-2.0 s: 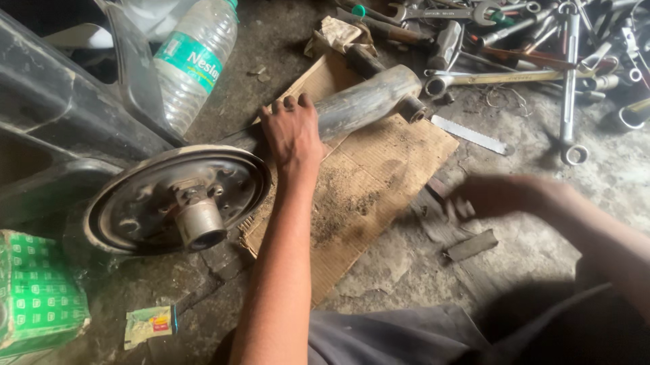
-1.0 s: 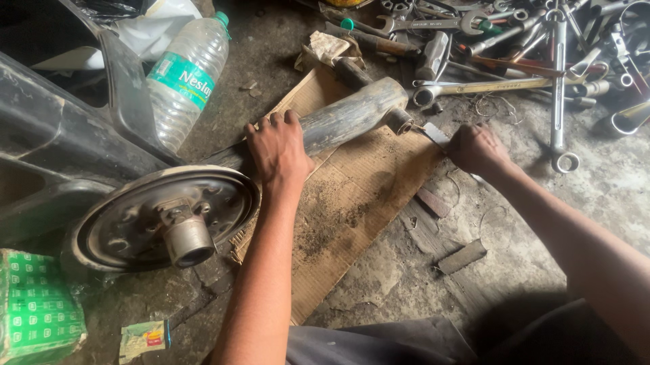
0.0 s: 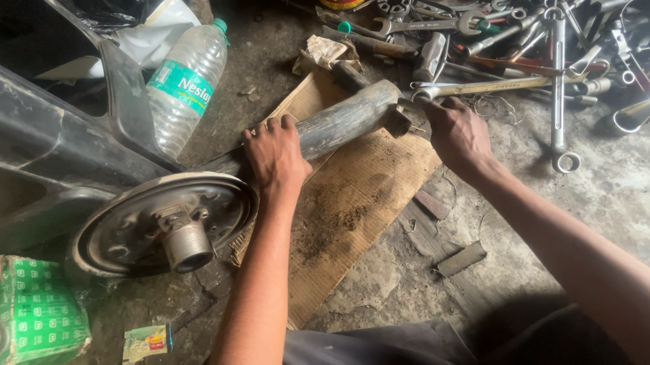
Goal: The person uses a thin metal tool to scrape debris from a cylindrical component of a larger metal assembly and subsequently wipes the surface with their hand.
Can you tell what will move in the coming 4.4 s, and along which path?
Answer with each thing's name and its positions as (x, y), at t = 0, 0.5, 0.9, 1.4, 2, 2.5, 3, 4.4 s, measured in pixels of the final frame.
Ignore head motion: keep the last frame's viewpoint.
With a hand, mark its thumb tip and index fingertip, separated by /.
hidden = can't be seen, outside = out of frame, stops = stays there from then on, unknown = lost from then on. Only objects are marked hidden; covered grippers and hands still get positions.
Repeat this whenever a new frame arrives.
thin flat metal file: (422, 112) (421, 110) (404, 118) (424, 102) (423, 105) (405, 117) (399, 132) (401, 126)
right hand: (431, 111)/(413, 103) (430, 110)/(423, 117) (425, 118)/(404, 103) (434, 107)/(407, 107) (424, 113)/(409, 112) (420, 115)/(399, 115) (410, 135)/(408, 115) (403, 128)/(405, 116)

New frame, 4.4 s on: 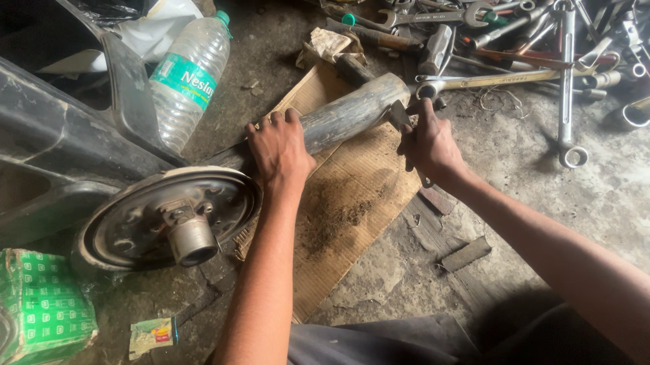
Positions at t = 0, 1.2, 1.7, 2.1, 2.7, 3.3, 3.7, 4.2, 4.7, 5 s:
thin flat metal file: (404, 123) (404, 120) (400, 124) (396, 141) (401, 150) (380, 141) (386, 139) stops
right hand: (407, 125)/(408, 113) (409, 128)/(409, 115) (406, 134)/(406, 119) (408, 146)/(388, 123) (391, 150)/(391, 148) (377, 146)/(378, 148) (382, 144)/(384, 145) stops

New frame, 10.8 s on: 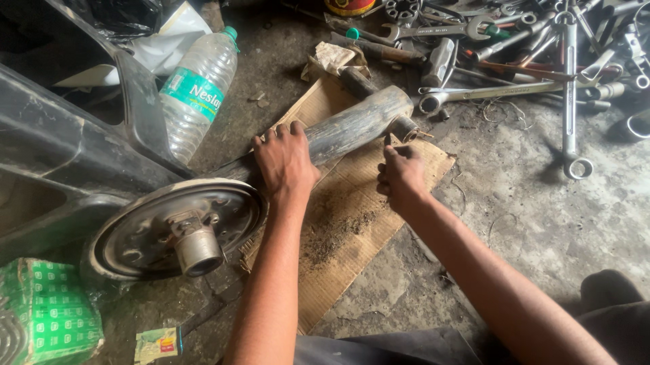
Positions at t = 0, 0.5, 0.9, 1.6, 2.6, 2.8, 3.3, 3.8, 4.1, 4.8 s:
right hand: (386, 148)/(385, 150) (385, 148)/(384, 150) (378, 155)/(377, 155) (382, 152)/(382, 153) (383, 147)/(384, 153) (384, 148)/(388, 151) (390, 148)/(393, 152) (394, 142)/(399, 136) (396, 139)/(397, 134) (389, 148)/(386, 150)

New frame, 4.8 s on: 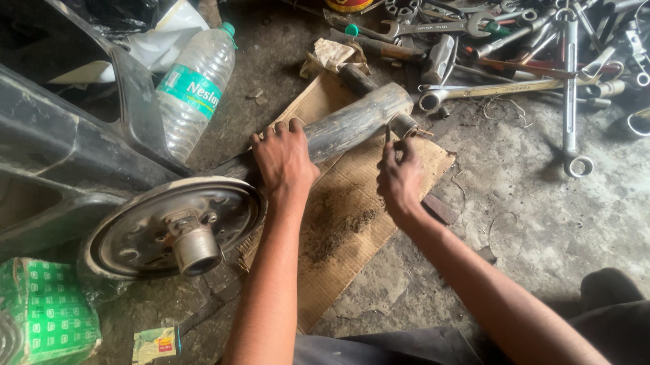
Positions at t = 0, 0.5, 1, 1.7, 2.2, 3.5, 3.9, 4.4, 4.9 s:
thin flat metal file: (388, 141) (391, 130) (386, 141) (389, 136) (386, 136) (391, 134) (389, 138) (394, 135) (438, 108)
right hand: (389, 144)/(386, 146) (392, 135)/(391, 128) (387, 144)/(390, 140) (390, 139)/(391, 138) (386, 141)/(389, 135) (389, 139)/(393, 135) (388, 142)/(388, 146) (392, 140)/(391, 142) (429, 112)/(435, 123)

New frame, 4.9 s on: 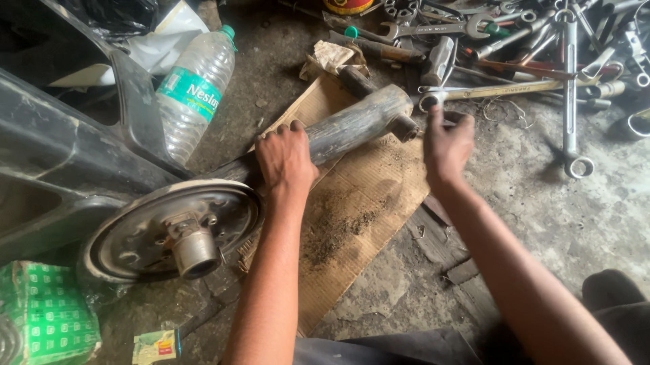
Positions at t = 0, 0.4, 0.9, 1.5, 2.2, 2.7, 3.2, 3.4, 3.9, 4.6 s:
metal suspension arm with round brake plate: (258, 166) (260, 167) (295, 175) (305, 186) (312, 201) (314, 205) (307, 204) (303, 211) (301, 215) (272, 176)
thin flat metal file: (440, 106) (424, 118) (474, 47) (475, 83) (466, 131) (474, 131) (460, 113) (454, 106) (451, 103) (432, 78)
left hand: (310, 168)/(288, 132) (311, 172)/(291, 134) (325, 200)/(302, 145) (338, 201)/(323, 159) (348, 211)/(331, 190) (353, 212)/(332, 192) (175, 199)/(177, 213) (138, 242)/(158, 261) (133, 261)/(160, 268) (131, 273)/(151, 286)
right hand: (430, 111)/(437, 121) (400, 127)/(412, 137) (441, 89)/(469, 99) (443, 124)/(467, 120) (438, 143)/(461, 166) (447, 121)/(466, 160) (451, 109)/(472, 149) (446, 111)/(470, 136) (444, 107)/(452, 126) (427, 78)/(431, 95)

